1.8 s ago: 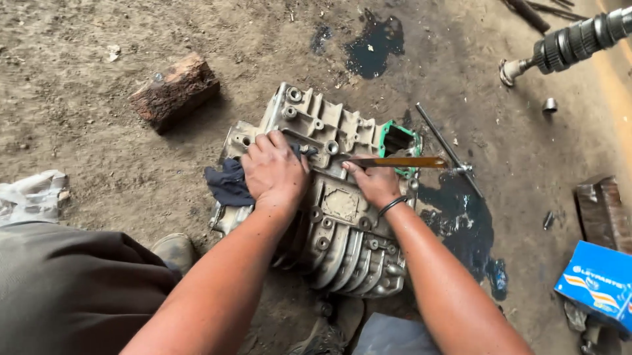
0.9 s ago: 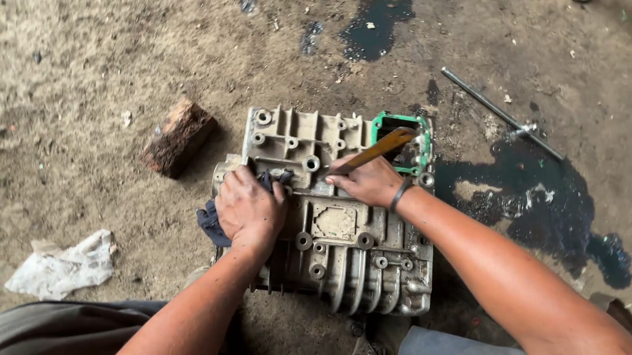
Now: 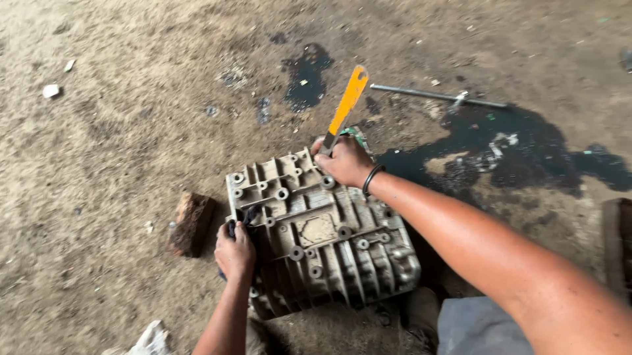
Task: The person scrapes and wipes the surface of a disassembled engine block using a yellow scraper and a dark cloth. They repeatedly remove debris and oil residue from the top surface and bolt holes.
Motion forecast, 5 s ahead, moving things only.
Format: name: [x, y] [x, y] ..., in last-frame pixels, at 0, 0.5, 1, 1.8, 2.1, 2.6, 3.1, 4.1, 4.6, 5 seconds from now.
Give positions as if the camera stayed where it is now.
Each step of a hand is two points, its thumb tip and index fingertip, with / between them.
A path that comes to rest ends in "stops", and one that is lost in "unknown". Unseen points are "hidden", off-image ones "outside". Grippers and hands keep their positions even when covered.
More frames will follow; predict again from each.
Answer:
yellow scraper blade: [345, 108] [362, 101] [342, 181] [316, 163] [306, 158] [302, 147] [293, 180] [305, 173] [288, 167] [306, 165]
dark cloth: [231, 233] [230, 258] [225, 268] [216, 268] stops
left hand: [238, 221]/[229, 222] [249, 233]/[233, 234] [244, 221]/[233, 236] [244, 214]/[233, 226] [244, 213]/[231, 224] [246, 214]/[234, 225] [245, 212]/[231, 222] stops
right hand: [317, 156]/[316, 155] [325, 154]/[327, 156] [307, 216]/[310, 218] [286, 191]/[301, 205] [278, 190]/[288, 193] [283, 185]/[296, 194] [275, 190]/[286, 196] [279, 196]/[289, 202] [270, 192]/[281, 198] [285, 191]/[296, 196]

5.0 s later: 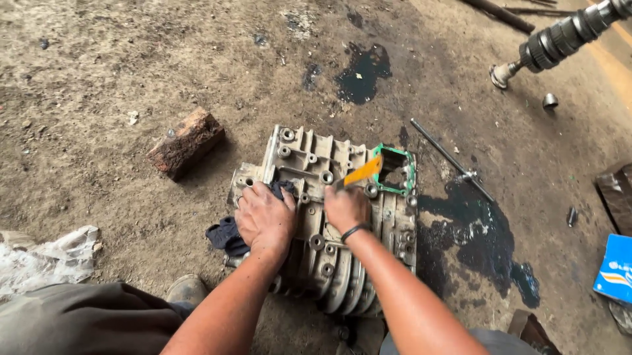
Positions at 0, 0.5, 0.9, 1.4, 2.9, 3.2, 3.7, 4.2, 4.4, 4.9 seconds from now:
yellow scraper blade: [357, 175] [345, 168] [359, 162] [371, 180] [342, 163] [364, 171] [378, 160] [385, 172] stops

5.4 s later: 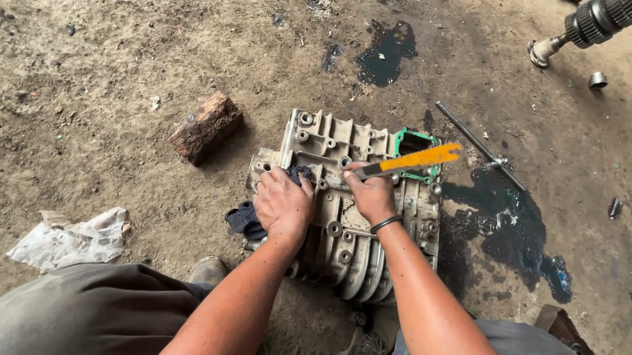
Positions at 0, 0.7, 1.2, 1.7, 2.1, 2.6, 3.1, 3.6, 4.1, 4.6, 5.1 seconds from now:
yellow scraper blade: [407, 161] [370, 144] [355, 185] [350, 240] [351, 240] [377, 164] [381, 135] [390, 143] [370, 112] [391, 144] [341, 156]
right hand: [347, 172]/[345, 170] [338, 168]/[336, 161] [346, 182]/[338, 179] [342, 191]/[335, 186] [344, 189]/[333, 184] [346, 171]/[352, 184] [340, 155]/[337, 162] [341, 162]/[341, 175] [333, 154]/[335, 164] [348, 163]/[350, 172] [333, 159]/[337, 168]

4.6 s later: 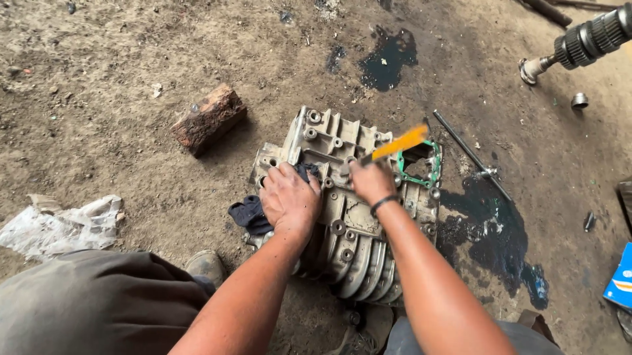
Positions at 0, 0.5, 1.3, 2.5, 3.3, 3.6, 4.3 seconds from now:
yellow scraper blade: [393, 147] [343, 155] [396, 134] [357, 129] [388, 159] [387, 142] [393, 154]
right hand: [350, 163]/[351, 172] [335, 159]/[338, 167] [348, 159]/[344, 172] [339, 160]/[340, 167] [349, 163]/[351, 171] [346, 159]/[347, 169] [353, 162]/[354, 174]

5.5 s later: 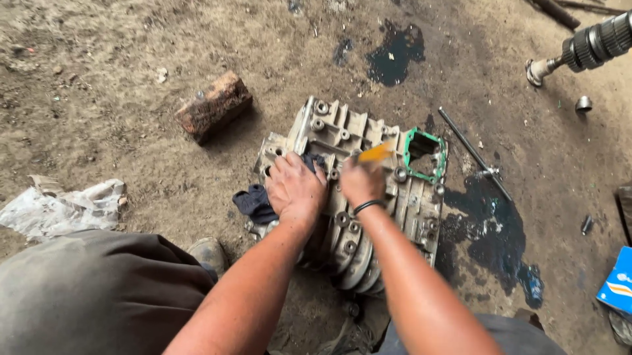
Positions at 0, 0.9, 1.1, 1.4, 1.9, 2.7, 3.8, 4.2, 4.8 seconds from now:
yellow scraper blade: [372, 155] [391, 152] [391, 138] [385, 148] [393, 198] [357, 190] [296, 118] [285, 124] [323, 153]
dark cloth: [254, 202] [251, 202] [251, 201] [249, 203] [249, 202] [245, 178] stops
left hand: [318, 167]/[294, 164] [316, 167]/[292, 163] [314, 167]/[290, 164] [315, 167]/[290, 164] [310, 181]/[301, 164] [326, 201]/[335, 189] [321, 151]/[314, 147] [320, 150]/[311, 149] [330, 156]/[317, 158]
right hand: [349, 155]/[353, 168] [349, 157]/[352, 168] [347, 151]/[355, 161] [340, 155]/[341, 170] [347, 183]/[337, 198] [330, 202]/[324, 201] [307, 206]/[295, 197] [300, 203]/[292, 202] [299, 204]/[297, 186]

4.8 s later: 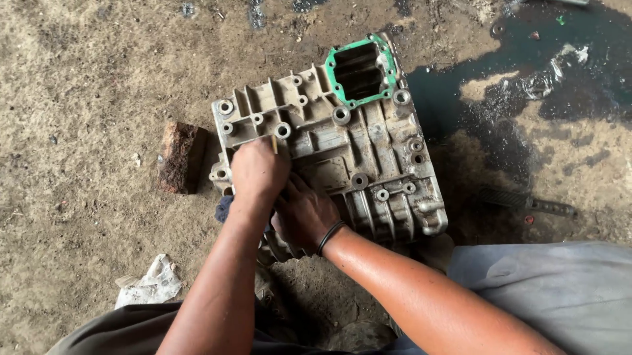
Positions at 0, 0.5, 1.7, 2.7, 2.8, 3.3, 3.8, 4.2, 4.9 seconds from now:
yellow scraper blade: [275, 145] [285, 150] [240, 138] [252, 137] [233, 144] [245, 139] [240, 136] [218, 136] [256, 140]
left hand: [281, 144]/[275, 152] [285, 142]/[280, 155] [269, 146]/[266, 154] [280, 138]/[273, 147] [271, 141]/[266, 152] [264, 144]/[260, 152] [281, 136]/[274, 149] [275, 139]/[274, 151] [268, 138]/[271, 149]

